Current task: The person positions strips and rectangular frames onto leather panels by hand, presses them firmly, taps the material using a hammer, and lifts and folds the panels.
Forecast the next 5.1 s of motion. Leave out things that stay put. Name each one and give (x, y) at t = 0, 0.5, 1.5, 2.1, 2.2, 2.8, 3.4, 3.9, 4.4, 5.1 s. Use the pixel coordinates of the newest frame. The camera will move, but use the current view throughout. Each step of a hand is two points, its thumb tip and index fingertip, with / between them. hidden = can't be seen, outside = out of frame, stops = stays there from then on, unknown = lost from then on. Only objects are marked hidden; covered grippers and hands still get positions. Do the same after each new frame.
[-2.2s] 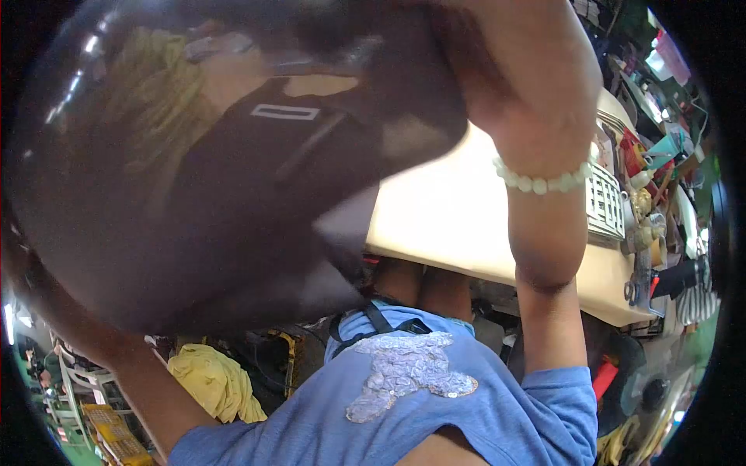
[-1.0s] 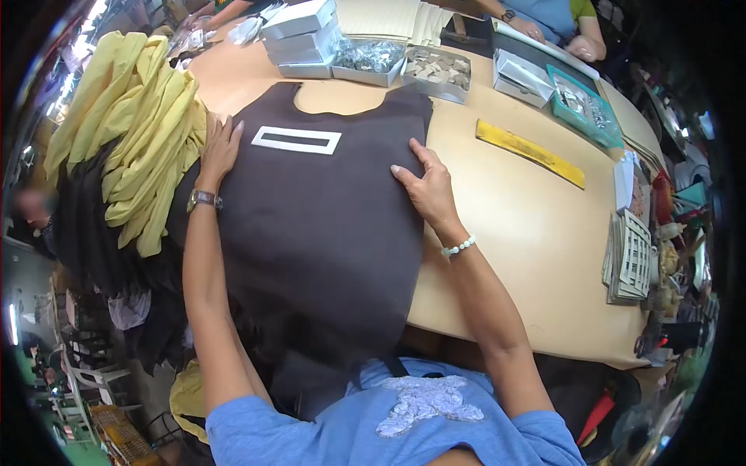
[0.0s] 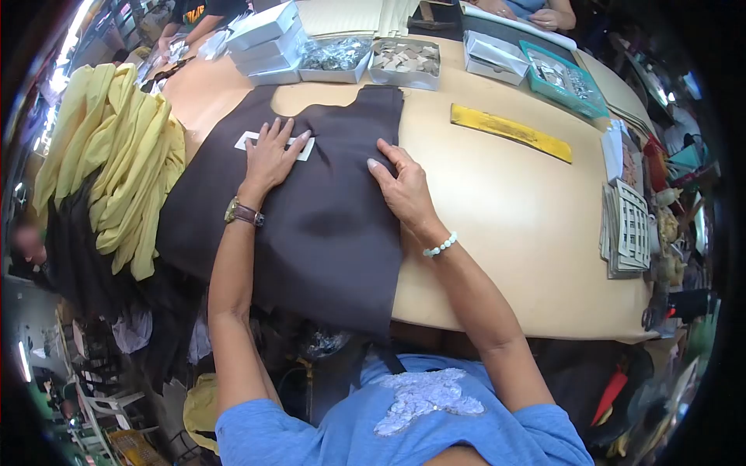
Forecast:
hammer: hidden hidden (399, 166) (347, 192) stops
plain dark leather panel: hidden hidden hidden hidden hidden (574, 395) (578, 393) (669, 354) (562, 270) (541, 282)
left hand: (306, 142)/(289, 121) (306, 147)/(289, 126) (317, 156)/(294, 129) (302, 149)/(294, 129) (296, 146)/(294, 127) (230, 200)/(218, 178) (436, 266)/(412, 205) (572, 383)/(594, 298) (485, 268)/(472, 239) (454, 261)/(428, 205)
right hand: (375, 165)/(384, 140) (390, 162)/(392, 121) (431, 122)/(449, 76) (358, 258)/(352, 219) (359, 324)/(351, 289) (587, 345)/(597, 346) (606, 363)/(596, 361) (676, 362)/(682, 348) (558, 242)/(576, 220) (565, 278)/(584, 262)

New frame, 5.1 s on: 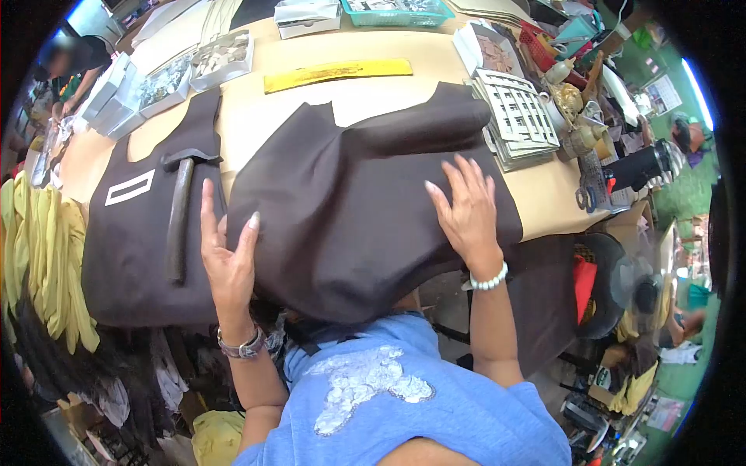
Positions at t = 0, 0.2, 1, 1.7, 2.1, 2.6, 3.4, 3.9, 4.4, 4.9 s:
yellow strip: (338, 72) (338, 72) (338, 72) (338, 72) (338, 72) (334, 73) (352, 184) (360, 182) (358, 169) (357, 168)
left hand: (256, 222)/(213, 183) (256, 241)/(246, 189) (261, 176)/(238, 145) (323, 194)/(295, 140) (376, 284)/(348, 225) (393, 256)/(369, 204) (369, 247)/(354, 213) (295, 218)/(272, 191) (293, 215)/(278, 187) (293, 214)/(278, 187)
right hand: (428, 189)/(450, 164) (413, 188)/(439, 154) unknown

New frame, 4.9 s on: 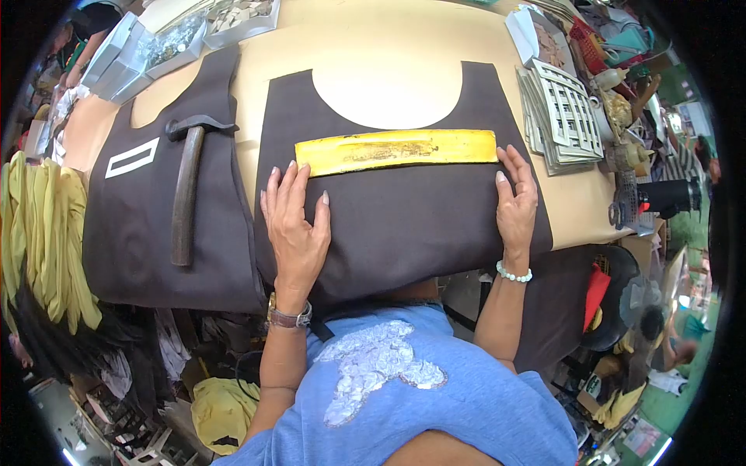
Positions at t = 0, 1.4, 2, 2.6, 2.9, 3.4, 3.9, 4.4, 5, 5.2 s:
left hand: (320, 198)/(304, 166) (319, 200)/(303, 165) (319, 199)/(304, 167) (319, 198)/(308, 171) (319, 199)/(309, 171) (320, 199)/(309, 170) (319, 199)/(309, 169) (322, 194)/(314, 169) (379, 181)/(367, 152) (380, 181)/(372, 152)
right hand: (500, 175)/(509, 147) (490, 173)/(493, 158) (487, 174)/(490, 159) (487, 174)/(490, 160) (488, 174)/(491, 160) (486, 175)/(491, 160) (485, 175)/(490, 159) (485, 171)/(491, 158) (482, 162)/(490, 148) (564, 142)/(563, 137)

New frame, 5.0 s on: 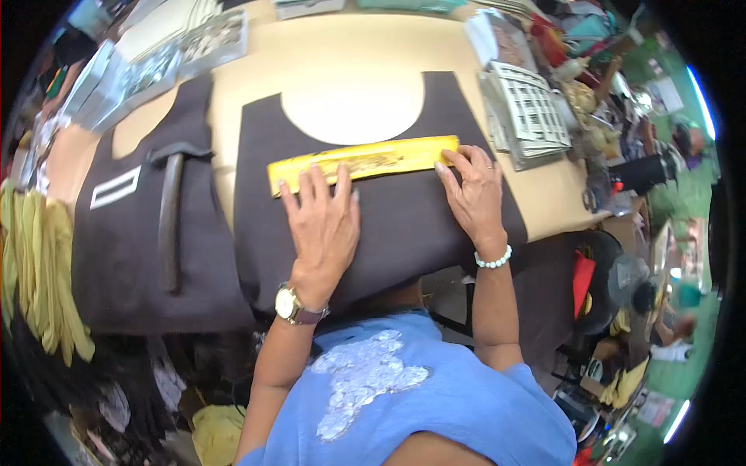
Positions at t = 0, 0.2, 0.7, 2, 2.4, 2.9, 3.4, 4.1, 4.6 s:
white rectangular frame: hidden hidden hidden hidden hidden (536, 77) (358, 132) (264, 158) (384, 218)
white rectangular frame: hidden hidden hidden hidden hidden hidden (421, 193) (551, 117) (530, 112)
left hand: (350, 194)/(337, 167) (351, 194)/(341, 167) (349, 194)/(341, 166) (344, 191)/(336, 167) (348, 192)/(341, 166) (350, 188)/(340, 166) (379, 171)/(395, 154) (291, 153)/(301, 130) (355, 224)/(378, 185)
right hand: (447, 166)/(454, 151) (526, 136)/(526, 131) (494, 70)/(504, 71) (499, 68)/(496, 69) (506, 76)/(502, 73) (524, 75)/(521, 65) (433, 202)/(440, 170) (578, 145)/(574, 140) (435, 209)/(439, 178)

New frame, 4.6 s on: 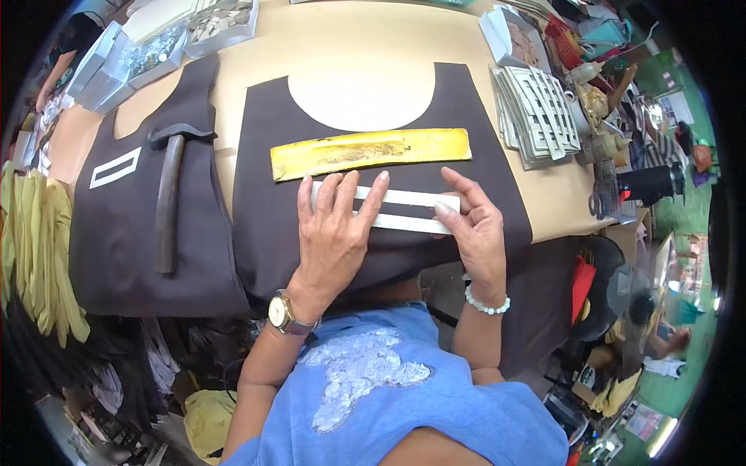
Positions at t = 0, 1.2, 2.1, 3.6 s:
white rectangular frame: (387, 209) (375, 184) stops
left hand: (357, 213)/(382, 174) (311, 192)/(293, 137) (312, 196)/(297, 137) (306, 219)/(323, 196)
right hand: (441, 203)/(446, 171) (430, 166)/(436, 145) (442, 181)/(459, 159) (384, 199)/(378, 165)

